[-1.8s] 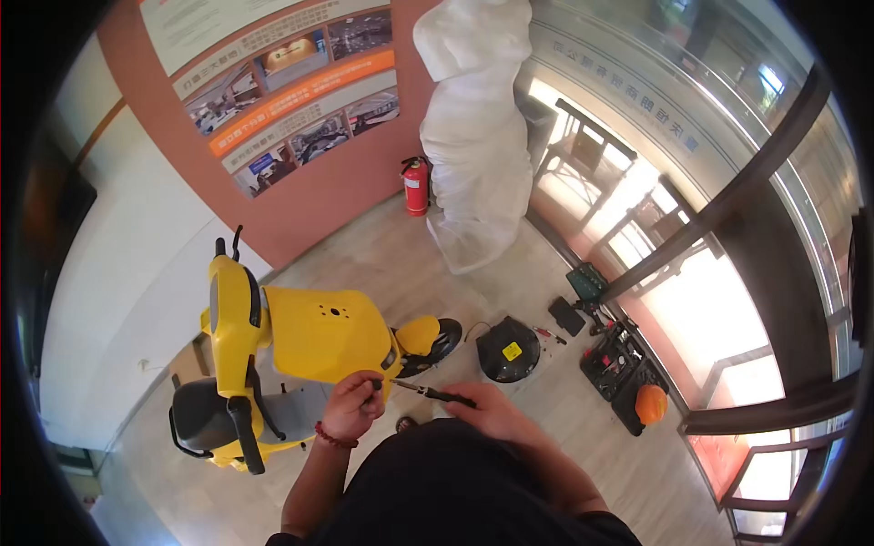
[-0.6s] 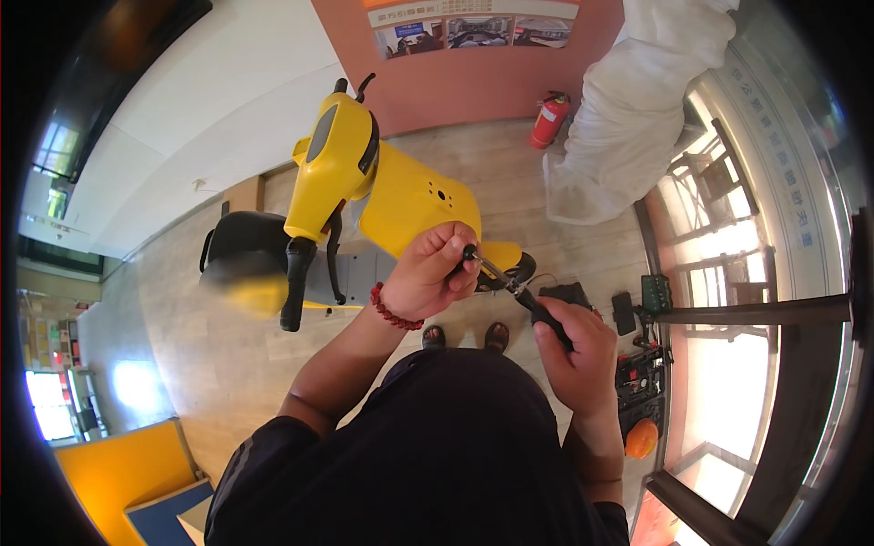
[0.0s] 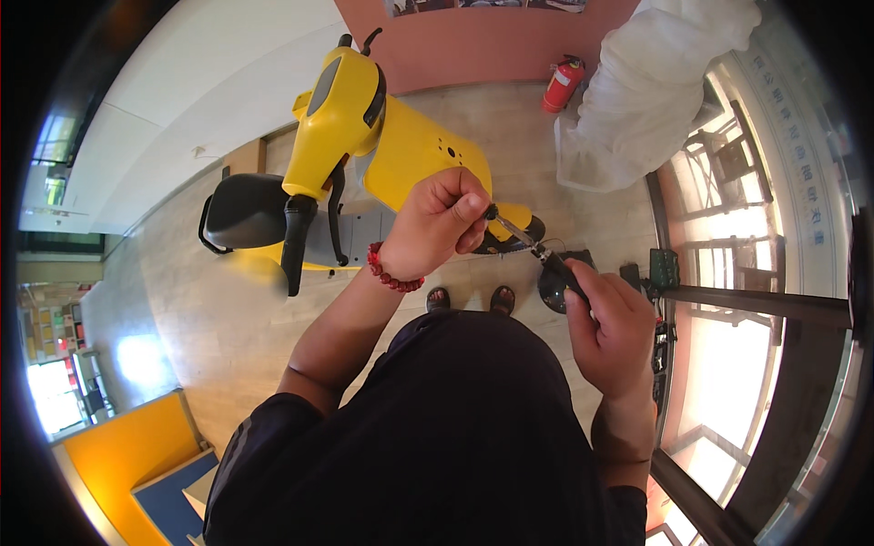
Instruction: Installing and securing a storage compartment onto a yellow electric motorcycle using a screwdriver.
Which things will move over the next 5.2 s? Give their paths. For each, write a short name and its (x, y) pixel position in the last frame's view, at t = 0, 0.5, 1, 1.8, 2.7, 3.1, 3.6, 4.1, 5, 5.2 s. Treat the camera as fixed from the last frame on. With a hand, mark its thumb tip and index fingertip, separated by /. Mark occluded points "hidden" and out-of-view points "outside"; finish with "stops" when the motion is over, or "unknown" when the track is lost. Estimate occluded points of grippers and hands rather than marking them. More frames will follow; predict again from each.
black screwdriver handle: (567, 277) (565, 285) (564, 286) (541, 316) (594, 342) (587, 262) (587, 275) (560, 286) (553, 296) (559, 297)
metal screwdriver bit: (515, 231) (509, 247) (515, 239) (560, 278) (666, 346) (688, 362) (634, 347) (596, 325) stops
left hand: (478, 195)/(480, 209) (472, 204)/(476, 216) (458, 189)/(471, 205) (536, 306)/(537, 318) (594, 354)/(582, 358) (596, 258)/(588, 267) (592, 274)/(585, 281) (563, 290)/(556, 295) (558, 297)/(551, 301) (563, 302)/(558, 303)
right hand: (575, 295)/(577, 265) (573, 307)/(562, 297) (569, 306)/(571, 273) (545, 329)/(537, 318) (641, 324)/(635, 324) (675, 368)/(668, 363) (623, 352)/(619, 354) (589, 328)/(590, 331) (585, 301)/(586, 298) (593, 297)/(594, 295)

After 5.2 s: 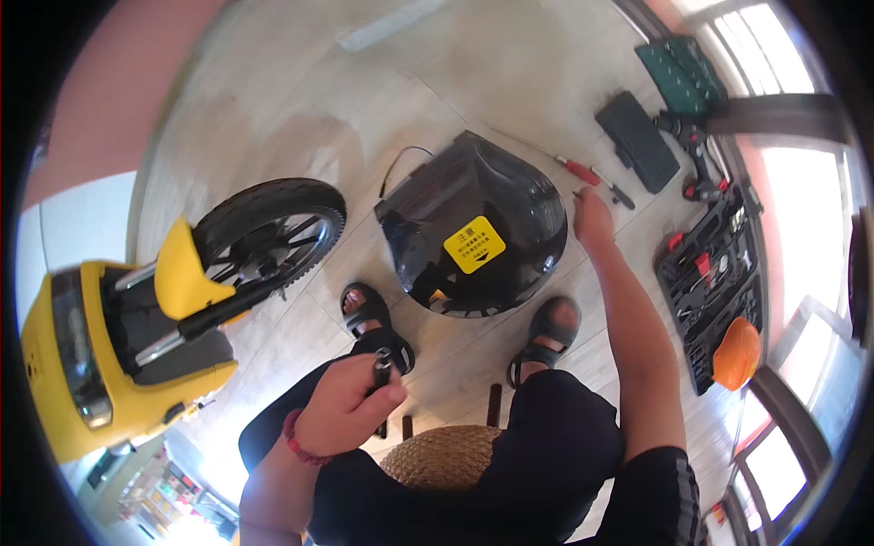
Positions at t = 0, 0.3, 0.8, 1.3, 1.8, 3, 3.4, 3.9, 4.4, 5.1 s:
black screwdriver handle: (382, 382) (410, 407) (446, 432) (420, 376) (410, 390) (432, 402) (431, 389) (438, 385) (419, 385) (426, 388)
metal screwdriver bit: (576, 195) (694, 212) outside (414, 514) (379, 536) outside (366, 533) outside outside (371, 524)
left hand: (401, 393)/(390, 398) (436, 432)/(420, 420) (463, 452)/(431, 435) (440, 396)/(419, 388) (440, 422)/(410, 392) (449, 426)/(421, 405) (448, 417)/(419, 397) (452, 412)/(422, 393) (440, 411)/(408, 387) (446, 413)/(415, 392)
right hand: (576, 206)/(576, 200) (658, 188)/(655, 171) (540, 485)/(507, 446) (485, 393)/(443, 366) (465, 412)/(427, 375) (447, 440)/(415, 426) (429, 435)/(409, 416) (435, 452)/(403, 436) (470, 463)/(430, 445) (431, 420)/(424, 410)

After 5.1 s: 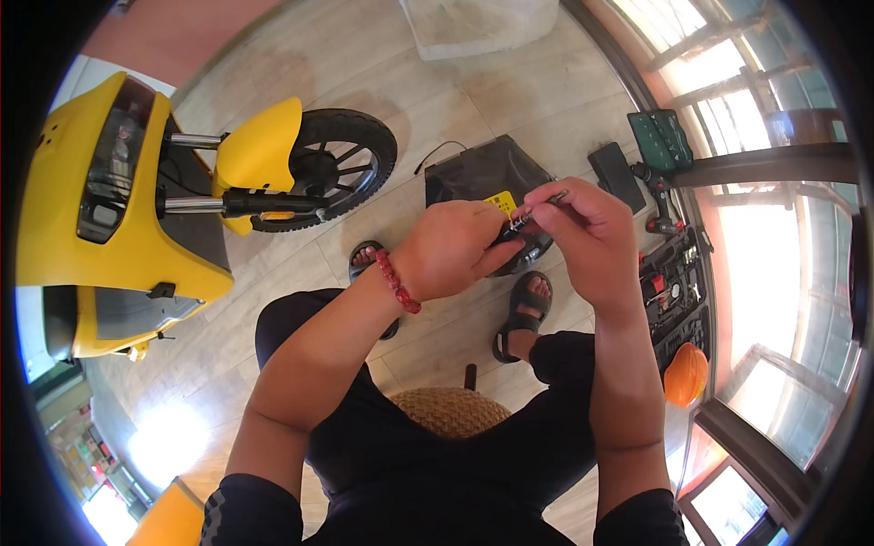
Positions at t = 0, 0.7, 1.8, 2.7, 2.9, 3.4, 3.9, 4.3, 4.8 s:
black screwdriver handle: (505, 232) (513, 240) hidden (503, 207) (508, 203) (585, 194) (532, 217) (532, 217) (518, 227)
black bolts: hidden hidden hidden hidden hidden (452, 192) (447, 190) (451, 161) (435, 155)
metal screwdriver bit: (546, 203) (554, 212) hidden (515, 158) (516, 155) (608, 136) (519, 168) (502, 171) (475, 181)
left hand: (516, 253)/(493, 240) (519, 262)/(508, 243) (530, 245)/(523, 240) (512, 211)/(515, 230) (512, 206)/(521, 228) (453, 162)/(472, 164) (446, 147)/(469, 148) (439, 141)/(468, 150) (418, 134)/(441, 145)
right hand: (537, 211)/(533, 205) (549, 216)/(541, 210) (584, 190)/(571, 199) (513, 220)/(499, 191) (519, 202)/(495, 183) (608, 176)/(571, 167) (532, 202)/(517, 194) (521, 217)/(518, 197) (511, 236)/(511, 203)

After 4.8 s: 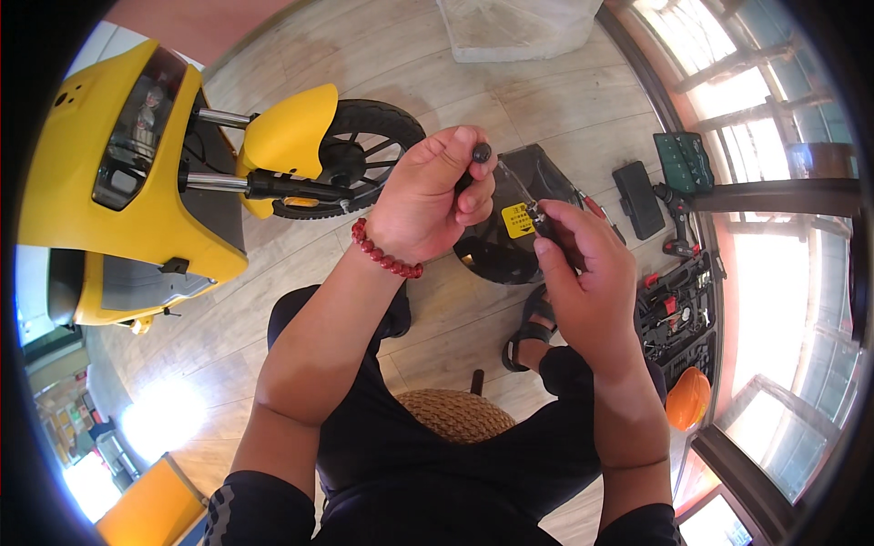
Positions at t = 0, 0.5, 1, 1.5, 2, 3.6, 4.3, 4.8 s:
black screwdriver handle: (553, 235) (553, 238) (542, 256) (558, 250) (564, 244) hidden (494, 251) (507, 247)
black bolts: (479, 154) (490, 161) (491, 169) (475, 154) (495, 219) hidden (496, 298) (517, 285)
metal screwdriver bit: (515, 184) (510, 185) (507, 194) (524, 186) (570, 167) hidden (599, 272) (598, 250)
left hand: (465, 131)/(486, 145) (472, 135)/(492, 153) (485, 145)/(494, 165) (462, 126)/(482, 153) (514, 181)/(529, 195) (567, 283)/(576, 273) (508, 256)/(478, 289) (531, 251)/(491, 285)
right hand: (545, 242)/(549, 210) (543, 246)/(546, 214) (543, 256)/(523, 230) (558, 251)/(542, 222) (566, 225)/(559, 203) (740, 196)/(722, 181) (599, 270)/(600, 276) (601, 253)/(606, 257)

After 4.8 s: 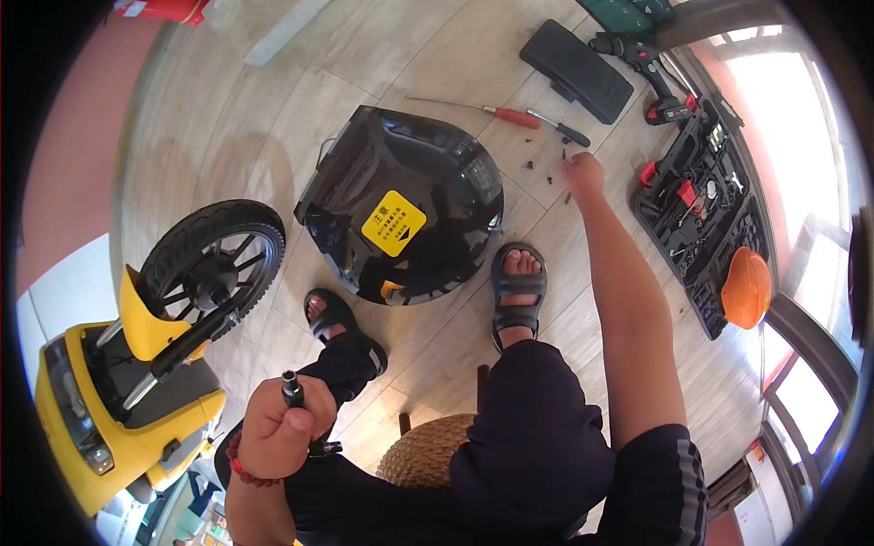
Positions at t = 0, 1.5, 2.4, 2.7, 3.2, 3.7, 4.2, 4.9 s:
black screwdriver handle: (294, 396) (301, 392) (306, 403) (304, 410) (310, 417) (322, 424) (324, 418) (307, 438)
metal screwdriver bit: (568, 198) (367, 438) (191, 507) (213, 504) (218, 505) (234, 506) (256, 491) (238, 498)
metal screwdriver bit: (564, 156) (490, 424) hidden hidden hidden hidden hidden hidden
left hand: (300, 418)/(316, 435) (316, 413)/(333, 413) (331, 436)/(334, 419) (325, 442)/(329, 419) (335, 454)/(329, 426) (339, 458)/(329, 429) (341, 449)/(331, 426) (328, 472)/(328, 453)
right hand: (567, 161)/(577, 161) (445, 194)/(403, 207) (206, 459)/(144, 351) (229, 456)/(185, 397) (228, 454)/(199, 401) (255, 452)/(232, 410) (275, 432)/(260, 408) (262, 460)/(240, 399)

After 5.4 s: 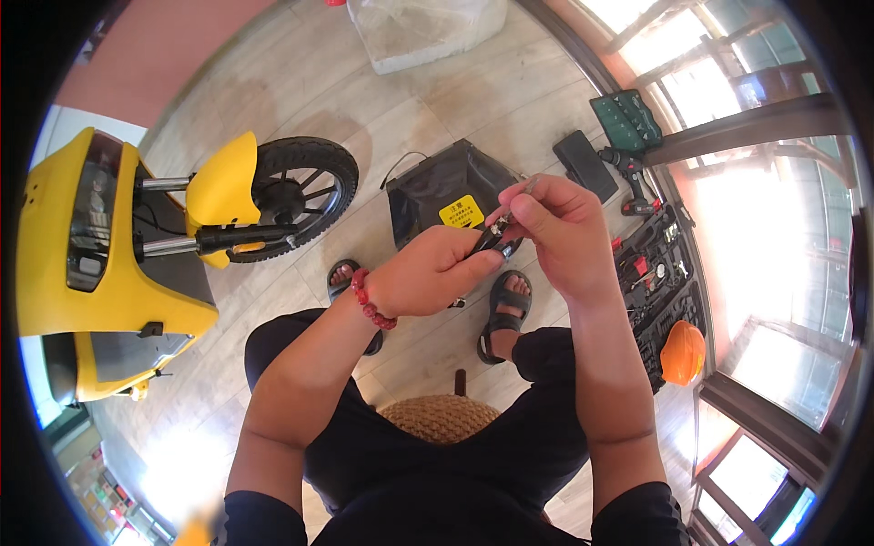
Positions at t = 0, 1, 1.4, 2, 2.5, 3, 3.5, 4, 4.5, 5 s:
black screwdriver handle: (485, 242) (516, 213) (525, 209) (511, 223) (529, 201) (532, 202) (489, 223) (462, 236) (473, 218) (471, 222)
black bolts: hidden hidden hidden hidden (395, 146) (372, 146) (377, 153) (383, 157) stops
metal screwdriver bit: (516, 202) (519, 136) (513, 138) (494, 153) (516, 129) (522, 124) (461, 158) (422, 179) (444, 164) (435, 171)
left hand: (497, 260)/(470, 280) (482, 205)/(494, 215) (424, 153)/(442, 156) (417, 156)/(426, 149) (368, 137)/(388, 139) (352, 134)/(375, 138) (346, 135)/(375, 146) (354, 135)/(384, 155) (363, 133)/(389, 148) (365, 134)/(388, 151)
right hand: (516, 200)/(509, 202) (531, 175)/(502, 178) (537, 173)/(512, 185) (515, 189)/(492, 197) (532, 172)/(508, 178) (536, 167)/(513, 174) (480, 211)/(466, 200) (455, 238)/(440, 222) (470, 219)/(457, 202) (467, 226)/(454, 209)

